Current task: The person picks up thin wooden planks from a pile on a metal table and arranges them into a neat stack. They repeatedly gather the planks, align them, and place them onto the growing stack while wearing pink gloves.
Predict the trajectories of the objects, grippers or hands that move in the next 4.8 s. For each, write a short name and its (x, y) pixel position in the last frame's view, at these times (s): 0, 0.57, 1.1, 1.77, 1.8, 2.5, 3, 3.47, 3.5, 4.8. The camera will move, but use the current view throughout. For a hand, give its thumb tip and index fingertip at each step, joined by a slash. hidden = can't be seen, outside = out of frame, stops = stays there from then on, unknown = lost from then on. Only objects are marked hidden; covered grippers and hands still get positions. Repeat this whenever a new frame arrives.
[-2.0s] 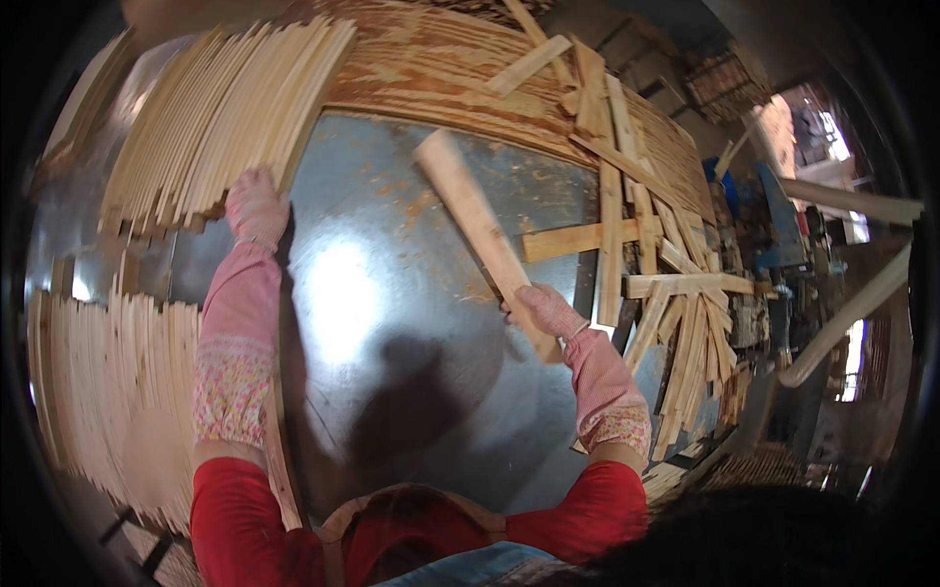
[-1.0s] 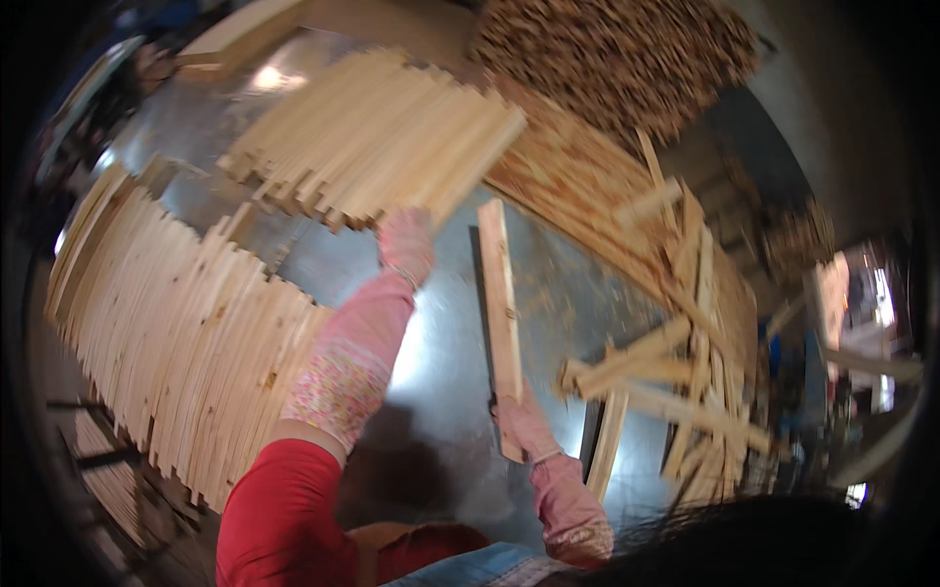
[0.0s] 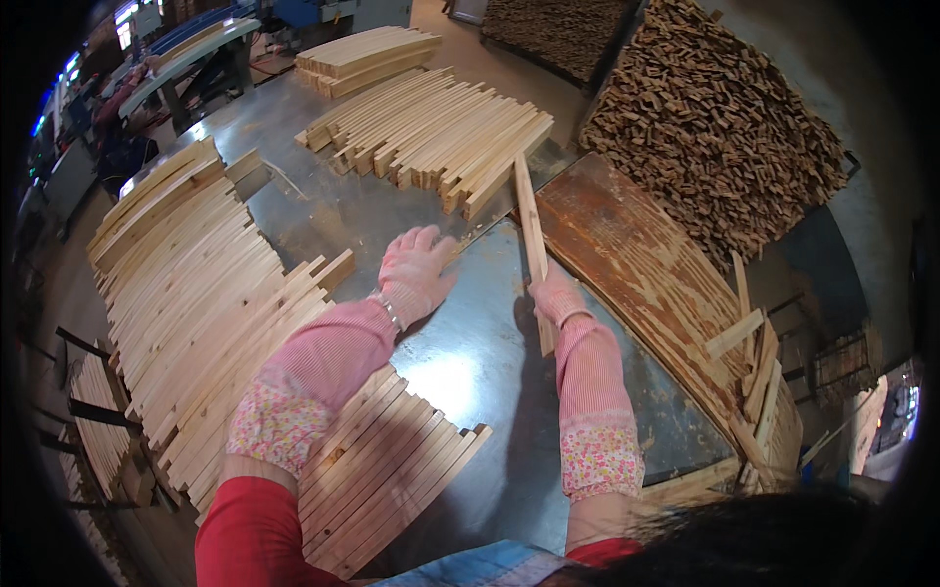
pinkish knotted plank: (533, 249) (387, 505) (386, 512) hidden hidden hidden hidden hidden hidden hidden
pale wooden plank: hidden outside outside (404, 494) (408, 496) hidden hidden hidden hidden hidden
tan wooden plank: hidden (678, 490) (678, 490) (678, 490) (678, 490) (683, 522) (560, 563) (457, 574) (455, 574) hidden
light wooden plank: hidden (671, 559) (671, 559) (671, 559) (671, 559) (671, 559) outside outside outside hidden
pale wooden plank: hidden hidden hidden hidden hidden (708, 543) outside outside outside hidden
left hand: (453, 275)/(450, 239) (393, 490)/(410, 459) (425, 583)/(429, 555) (332, 501)/(320, 469) (350, 503)/(339, 471) (600, 545)/(616, 505) outside/(502, 560) (423, 557)/(429, 546) (418, 555)/(426, 550) outside
right hand: (540, 292)/(544, 278) (324, 539)/(357, 518) outside (344, 540)/(354, 514) (369, 537)/(378, 514) (694, 527)/(697, 532) outside outside outside outside/(572, 583)

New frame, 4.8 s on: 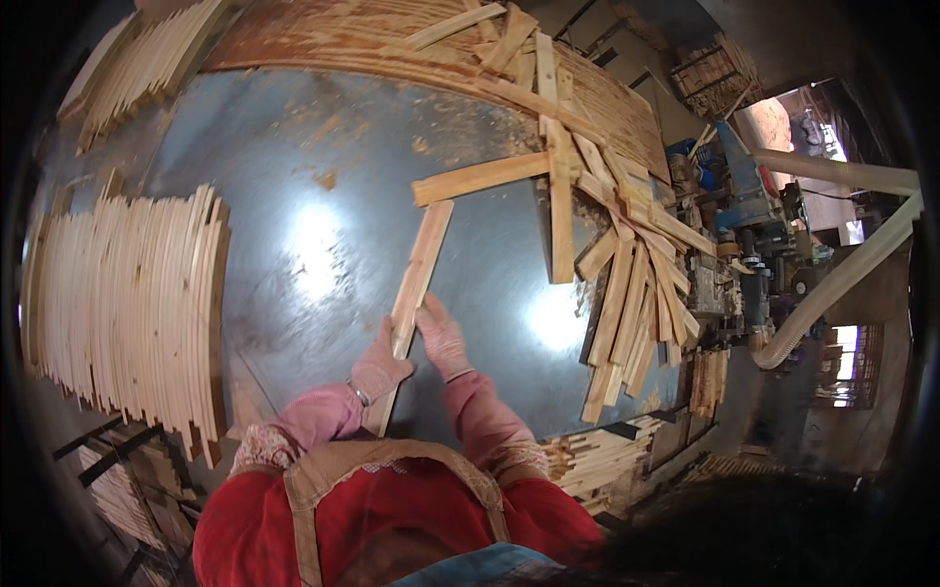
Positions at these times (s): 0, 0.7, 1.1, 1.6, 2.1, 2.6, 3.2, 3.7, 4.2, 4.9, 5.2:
golden wooden plank: (482, 178) (479, 181) (421, 261) (394, 251) (391, 245) (386, 242) (365, 263) (240, 310) (240, 310) (240, 310) hidden
thin wooden plank: hidden (577, 157) (603, 250) (405, 265) (403, 257) (402, 255) (380, 271) (242, 324) (242, 324) hidden hidden
pale knotted plank: hidden (544, 84) (544, 84) (544, 84) (550, 83) (547, 106) (453, 229) (353, 302) (274, 290) (238, 314) (238, 314)
reddish streaked plank: hidden hidden hidden hidden hidden hidden (472, 201) (384, 267) (365, 290) (358, 243) (454, 67)
yellowish knotted plank: hidden hidden hidden (608, 101) (608, 101) (608, 101) (608, 101) (608, 101) (608, 101) (378, 301) (322, 271)
left hand: (412, 362)/(386, 315) (438, 213)/(433, 176) (367, 304)/(358, 268) (401, 323)/(364, 303) (395, 339)/(366, 325) (399, 330)/(366, 319) (367, 319)/(350, 306) (282, 366)/(262, 340) (283, 363)/(277, 351) (337, 358)/(322, 355) (324, 358)/(318, 361)
right hand: (427, 308)/(440, 291) (569, 207)/(584, 194) (611, 278)/(612, 251) (419, 306)/(420, 299) (517, 128)/(543, 123) (545, 172)/(575, 162) (489, 305)/(459, 304) (395, 388)/(381, 381) (373, 402)/(369, 395) (377, 359)/(374, 348) (434, 138)/(438, 143)

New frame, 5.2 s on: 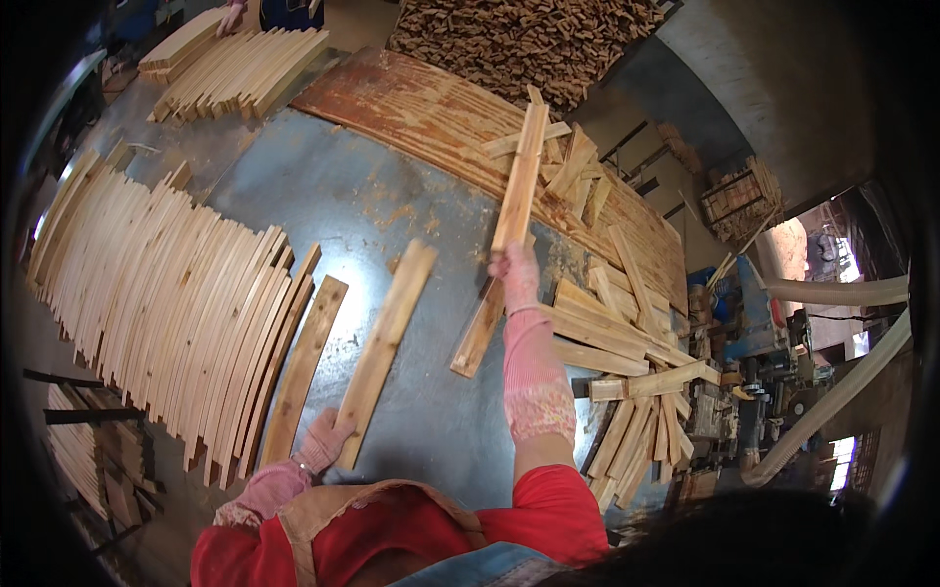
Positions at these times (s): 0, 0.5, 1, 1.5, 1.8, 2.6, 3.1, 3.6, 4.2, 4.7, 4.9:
brownish wooden plank: (485, 320) (487, 303) (286, 365) hidden hidden hidden hidden hidden hidden hidden hidden
reddish streaked plank: (519, 183) (520, 164) stops
yellowish knotted plank: (385, 352) (346, 357) (267, 374) hidden hidden hidden hidden hidden hidden hidden hidden
tan knotted plank: hidden (570, 324) (570, 324) (447, 296) (434, 325) (434, 325) (399, 382) (411, 373) (341, 356) (285, 409) (285, 409)
pale narrow plank: hidden hidden hidden hidden (506, 318) (508, 156) (559, 149) stops
pinkish wooden plank: hidden hidden hidden (571, 354) (566, 366) (486, 393) (493, 379) (499, 353) (480, 353) (369, 375) (337, 364)
yellowish wooden plank: hidden (608, 373) (608, 373) (608, 373) (608, 373) (608, 373) (513, 372) (518, 331) (499, 346) (382, 380) (362, 396)
left hand: (353, 424)/(343, 424) (308, 434)/(294, 422) (276, 446)/(251, 421) (434, 299)/(430, 265) (474, 319)/(465, 297) (497, 214)/(480, 199) (369, 400)/(372, 356) (395, 384)/(399, 353) (318, 413)/(298, 391) (363, 426)/(356, 418) (340, 444)/(323, 431)
right hand: (498, 255)/(497, 258) (452, 342)/(485, 331) (291, 460)/(289, 427) (549, 365)/(546, 371) (560, 361)/(561, 362) (480, 426)/(484, 409) (520, 406)/(534, 383) (531, 378)/(551, 329) (487, 381)/(485, 365) (379, 390)/(388, 374) (357, 402)/(364, 393)

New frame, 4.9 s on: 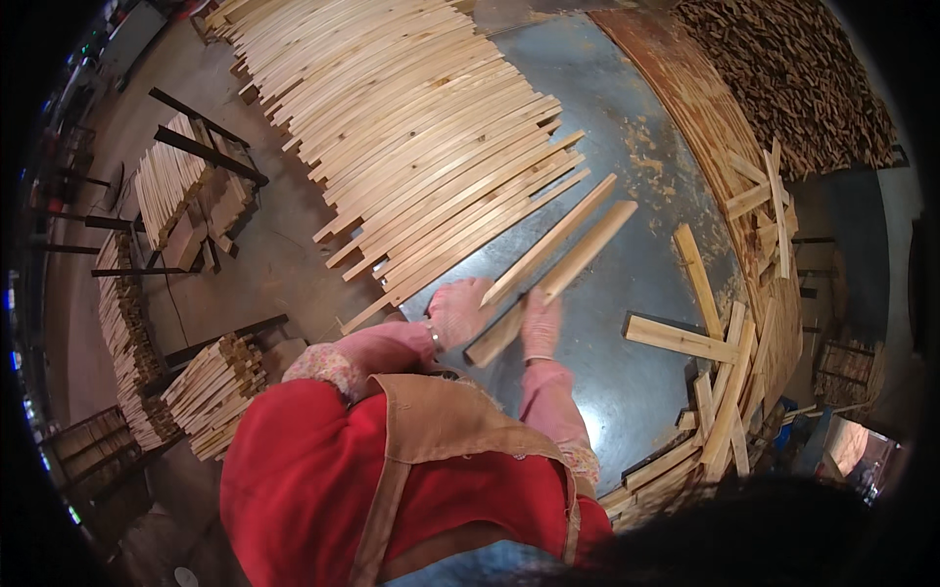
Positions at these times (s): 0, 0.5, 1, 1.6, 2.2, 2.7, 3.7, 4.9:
pinkish wooden plank: (543, 242) (518, 231) hidden hidden hidden hidden hidden hidden
yellowish wooden plank: (555, 282) (530, 232) hidden hidden hidden hidden hidden hidden
light knotted plank: (681, 340) (663, 319) (612, 293) (607, 283) (503, 249) hidden hidden hidden
pale wooden plank: hidden (719, 328) (721, 323) (607, 307) (514, 257) hidden hidden hidden
long tan plank: (742, 394) (742, 394) (742, 394) (742, 394) (643, 324) (535, 255) hidden hidden
light wooden plank: hidden hidden hidden (685, 295) (685, 295) (641, 262) (502, 265) hidden
brown knotted plank: hidden (709, 380) (709, 380) (709, 380) (709, 380) (656, 325) (572, 295) (546, 256)
orange-yellow plank: (698, 282) (698, 282) (698, 282) (698, 282) (698, 282) (698, 282) (698, 282) (665, 345)
left hand: (494, 308)/(483, 288) (492, 307)/(506, 284) (584, 335)/(580, 307) (589, 331)/(587, 313) (534, 313)/(532, 276) (444, 307)/(449, 277) (536, 321)/(527, 304) (504, 324)/(513, 298)
right hand: (533, 284)/(536, 282) (626, 302)/(661, 304) (682, 371)/(708, 373) (640, 381)/(661, 366) (624, 346)/(614, 334) (645, 340)/(661, 319) (590, 291)/(602, 278) (630, 368)/(632, 360)

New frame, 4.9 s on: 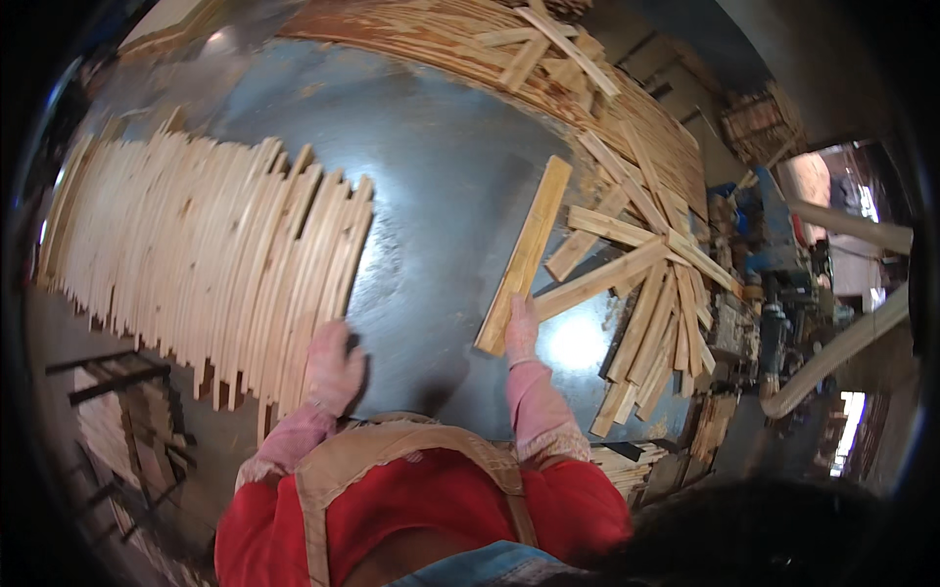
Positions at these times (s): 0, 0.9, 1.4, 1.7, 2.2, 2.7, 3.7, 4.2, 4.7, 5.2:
orange-yellow plank: (526, 254) (181, 250) stops
bundle of pale wooden planks: (301, 286) (304, 301) (346, 288) (344, 288) (331, 140) (304, 263) (288, 267) (281, 275) stops
reddish knotted plank: hidden hidden hidden hidden hidden hidden hidden (289, 232) (241, 244) (237, 284)
left hand: (359, 352)/(348, 327) (218, 361)/(192, 355) (269, 337)/(251, 323) (285, 294)/(277, 278) (223, 189)/(221, 132) (211, 248)/(220, 208) (331, 335)/(302, 304) (273, 298)/(277, 286) (247, 287)/(260, 281) (233, 296)/(224, 251)
right hand: (516, 296)/(518, 286) (357, 312)/(374, 289) (419, 251)/(431, 255) (400, 261)/(418, 241) (457, 158)/(484, 118) (394, 251)/(407, 214) (353, 174)/(363, 149) (379, 245)/(401, 228) (326, 281)/(347, 256) (287, 262)/(288, 238)

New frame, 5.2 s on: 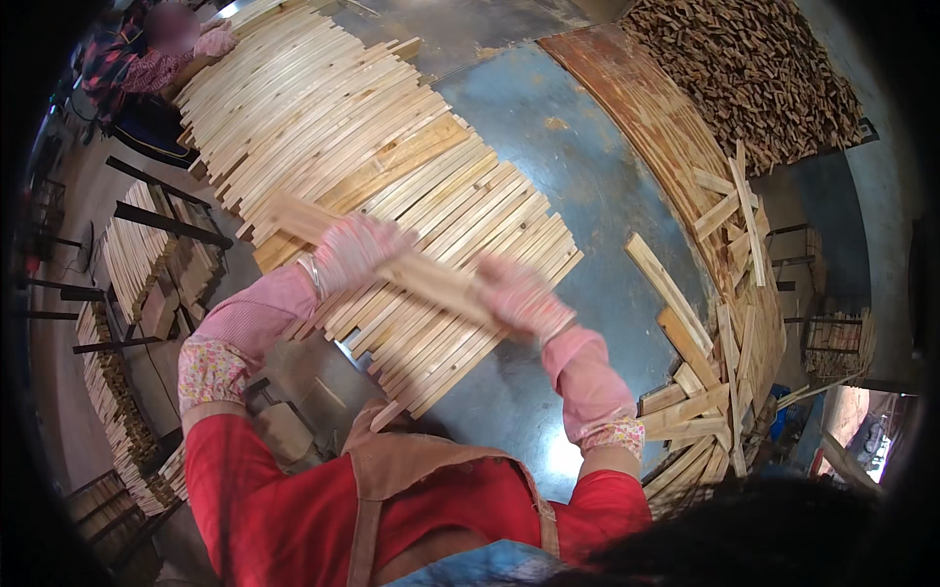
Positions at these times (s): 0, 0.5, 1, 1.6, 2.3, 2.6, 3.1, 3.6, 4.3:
orange-yellow plank: (367, 179) (367, 179) (367, 179) (372, 183) (400, 275) stops
bundle of pale wooden planks: (448, 279) (448, 279) (448, 279) (446, 299) (476, 301) stops
reddish knotted plank: (404, 269) (463, 267) (472, 259) hidden hidden hidden hidden hidden hidden
tan knotted plank: hidden hidden hidden hidden (665, 414) (655, 397) (603, 363) (571, 357) (455, 299)
tan wooden plank: hidden hidden hidden hidden (686, 432) (663, 418) (605, 396) (589, 400) (471, 313)
pale yellow knotted plank: hidden hidden hidden hidden (713, 416) (713, 416) (707, 413) (633, 418) (564, 381)
left hand: (389, 274)/(406, 226) (417, 300)/(408, 256) (423, 325)/(422, 296) (335, 222)/(328, 182) (400, 315)/(400, 277) (599, 442)/(618, 397) (561, 451)/(564, 418) (554, 431)/(551, 418) (413, 416)/(403, 384)
right hand: (474, 289)/(481, 262) (537, 204)/(546, 194) (580, 199)/(584, 176) (456, 350)/(483, 334) (653, 428)/(657, 445) (632, 408)/(632, 406) (688, 405)/(701, 392) (652, 373)/(637, 373) (572, 346)/(583, 343)

